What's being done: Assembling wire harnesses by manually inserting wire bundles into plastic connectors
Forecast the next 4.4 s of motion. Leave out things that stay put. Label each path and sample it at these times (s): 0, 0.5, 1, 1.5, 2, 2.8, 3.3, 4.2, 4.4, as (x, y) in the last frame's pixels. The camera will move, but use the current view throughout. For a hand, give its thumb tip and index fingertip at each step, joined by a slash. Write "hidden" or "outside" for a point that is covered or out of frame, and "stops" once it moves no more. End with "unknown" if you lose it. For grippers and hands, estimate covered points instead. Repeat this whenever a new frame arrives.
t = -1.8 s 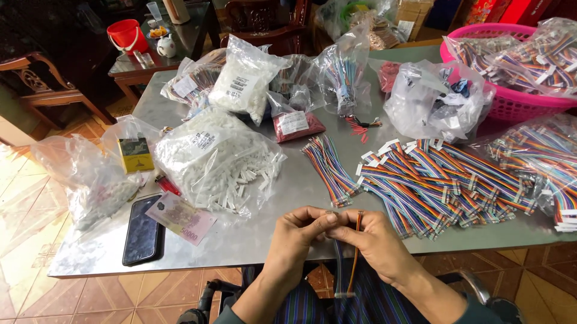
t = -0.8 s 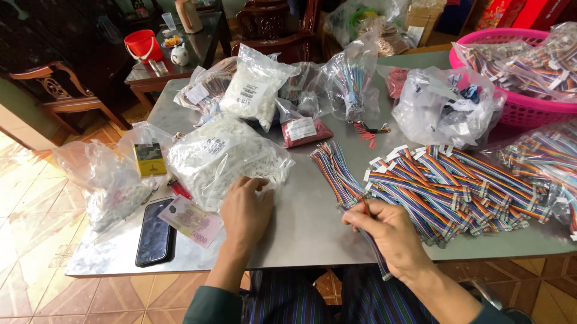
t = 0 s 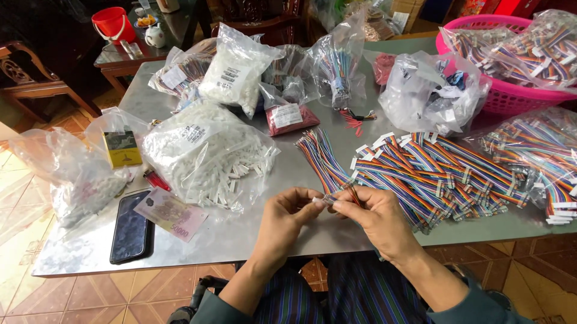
rainbow ribbon cable: (353, 203) (346, 201) (346, 201) (346, 201) (347, 203) (344, 203) (345, 207) (342, 208) (340, 209)
left hand: (323, 202)/(322, 203) (317, 194)/(322, 189) (319, 193)/(324, 190) (319, 194)/(325, 189) (321, 200)/(327, 192) (319, 207)/(321, 192) (318, 208)/(320, 194) (318, 206)/(325, 197) (318, 205)/(325, 195)
right hand: (334, 204)/(337, 213) (331, 207)/(332, 211) (333, 209)/(336, 218) (331, 208)/(337, 218) (335, 209)/(347, 224) (336, 207)/(332, 217) (329, 212)/(331, 218) (327, 210)/(327, 218) (328, 213)/(331, 221)

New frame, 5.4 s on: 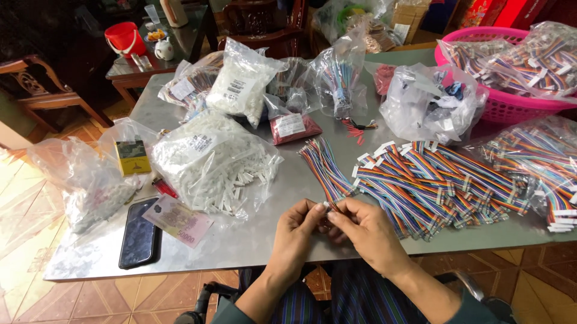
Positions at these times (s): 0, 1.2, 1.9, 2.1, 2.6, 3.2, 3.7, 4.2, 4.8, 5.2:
rainbow ribbon cable: (337, 216) (356, 230) (346, 219) (358, 227) (343, 255) (353, 246) (363, 253) (363, 253) (367, 258) (367, 258)
small white plastic connector: (325, 205) (355, 179) (335, 167) (350, 177) (305, 220) (315, 215) (323, 212) stops
left hand: (323, 205)/(321, 223) (363, 264)/(356, 270) (360, 258)/(353, 261) (370, 268)/(366, 273) (332, 216)/(329, 203) (331, 215)/(328, 205) (318, 209)/(322, 205) (319, 209)/(323, 205) (328, 217)/(327, 204) (328, 216)/(327, 204)
right hand: (328, 215)/(327, 223) (354, 191)/(348, 195) (344, 208)/(345, 210) (358, 197)/(358, 199) (329, 223)/(330, 229) (336, 212)/(334, 215) (337, 213)/(334, 217) (334, 213)/(335, 222) stops

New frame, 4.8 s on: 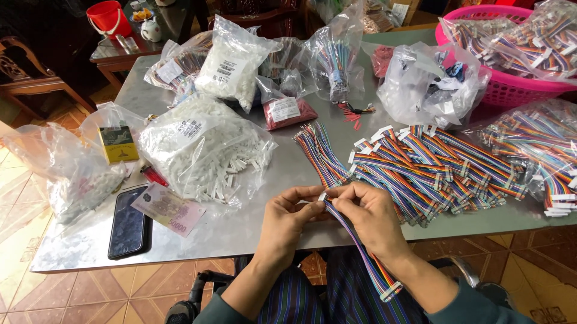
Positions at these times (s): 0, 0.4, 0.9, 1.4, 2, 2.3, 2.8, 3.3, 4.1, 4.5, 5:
rainbow ribbon cable: (362, 245) (362, 245) (338, 210) (352, 191) hidden hidden hidden hidden hidden hidden hidden
rainbow ribbon cable: hidden hidden hidden hidden (304, 152) (296, 148) (293, 157) (317, 177) (326, 195) (332, 186) (336, 198)
small white plastic connector: (323, 196) (321, 197) (321, 195) (335, 185) hidden hidden hidden hidden hidden hidden hidden
left hand: (323, 204)/(322, 191) (323, 203)/(322, 191) (322, 202)/(320, 195) (328, 206)/(329, 193) (307, 192)/(311, 181) (286, 174)/(291, 168) (300, 192)/(284, 171) (318, 215)/(305, 188) (322, 215)/(305, 185) (324, 224)/(312, 185) (328, 232)/(318, 188)
right hand: (335, 200)/(336, 211) (334, 201)/(334, 211) (331, 201)/(333, 208) (345, 188)/(340, 195) (334, 198)/(327, 182) (329, 198)/(325, 183) (324, 195)/(318, 180) (318, 210)/(318, 218) (327, 208)/(325, 210) (319, 220)/(314, 213) (319, 214)/(323, 219)

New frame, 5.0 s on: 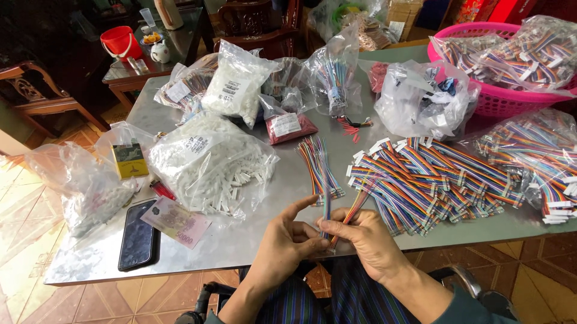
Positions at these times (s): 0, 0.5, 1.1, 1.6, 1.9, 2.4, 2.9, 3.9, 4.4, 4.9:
rainbow ribbon cable: (336, 209) (354, 219) (335, 254) (343, 254) (344, 254) (344, 242) (351, 233) (350, 210) (347, 207) (344, 207)
left hand: (329, 242)/(319, 199) (342, 256)/(334, 209) (324, 217)/(318, 220) (324, 216)/(319, 220) (323, 215)/(318, 220) (317, 209)/(314, 218) (233, 192)/(233, 197) (239, 197)/(236, 191) (313, 203)/(316, 197) (316, 202)/(321, 197)
right hand: (320, 224)/(324, 229) (348, 196)/(346, 193) (316, 230)/(314, 233) (318, 231)/(320, 237) (317, 230)/(324, 239) (321, 218)/(320, 223) (325, 217)/(325, 224) (330, 216)/(333, 223) stops

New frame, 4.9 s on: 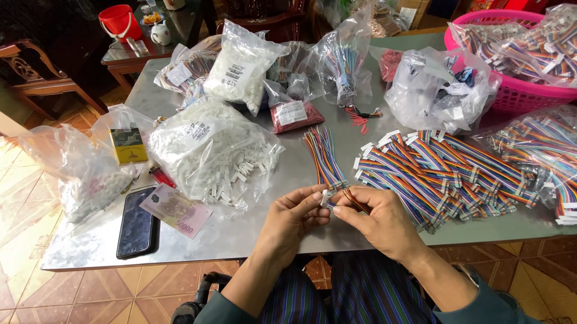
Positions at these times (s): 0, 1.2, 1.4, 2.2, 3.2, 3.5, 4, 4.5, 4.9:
rainbow ribbon cable: (350, 201) (354, 206) (353, 210) (347, 204) (338, 209) (338, 209) (337, 204) (355, 217) (327, 193)
small white plastic connector: (325, 198) (327, 209) (326, 201) (326, 200) (329, 196) (328, 195) (326, 197) (353, 172) (307, 145)
left hand: (321, 195)/(326, 189) (325, 210)/(328, 194) (322, 209)/(325, 194) (321, 207)/(324, 192) (326, 198)/(325, 212) (323, 195)/(320, 210) (322, 193)/(318, 211) (356, 229)/(353, 220) (344, 220)/(335, 231)
right hand: (336, 212)/(339, 217) (339, 212)/(341, 219) (334, 204)/(337, 215) (333, 210)/(333, 216) (333, 209)/(327, 213) (331, 205)/(331, 210) (327, 209)/(327, 214) (352, 187)/(351, 188) (334, 215)/(330, 214)

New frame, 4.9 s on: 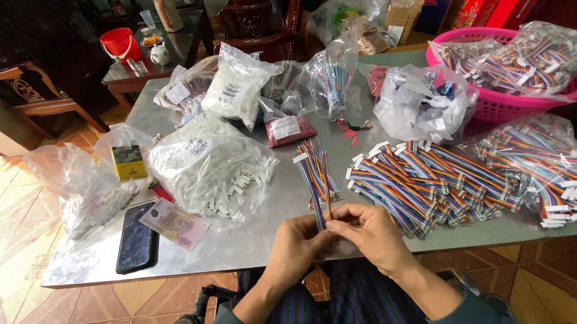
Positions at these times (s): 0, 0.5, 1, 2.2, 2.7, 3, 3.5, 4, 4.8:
rainbow ribbon cable: (321, 202) (322, 205) (341, 219) (351, 248) (350, 249) (351, 246) (357, 256) stops
small white plastic connector: (300, 157) (297, 158) (329, 171) hidden (310, 236) (313, 228) (318, 213) (319, 214) (320, 209)
left hand: (338, 228)/(329, 240) (339, 233)/(330, 237) (356, 261)/(347, 261) (327, 213)/(324, 206) (322, 224)/(316, 220) (318, 220)/(315, 214) (317, 208)/(318, 205) (316, 207)/(318, 205) (322, 217)/(318, 205)
right hand: (328, 224)/(324, 223) (327, 222)/(331, 229) (346, 203)/(344, 207) (328, 214)/(329, 217) (338, 205)/(336, 208) (340, 202)/(340, 206) (326, 215)/(328, 219) stops

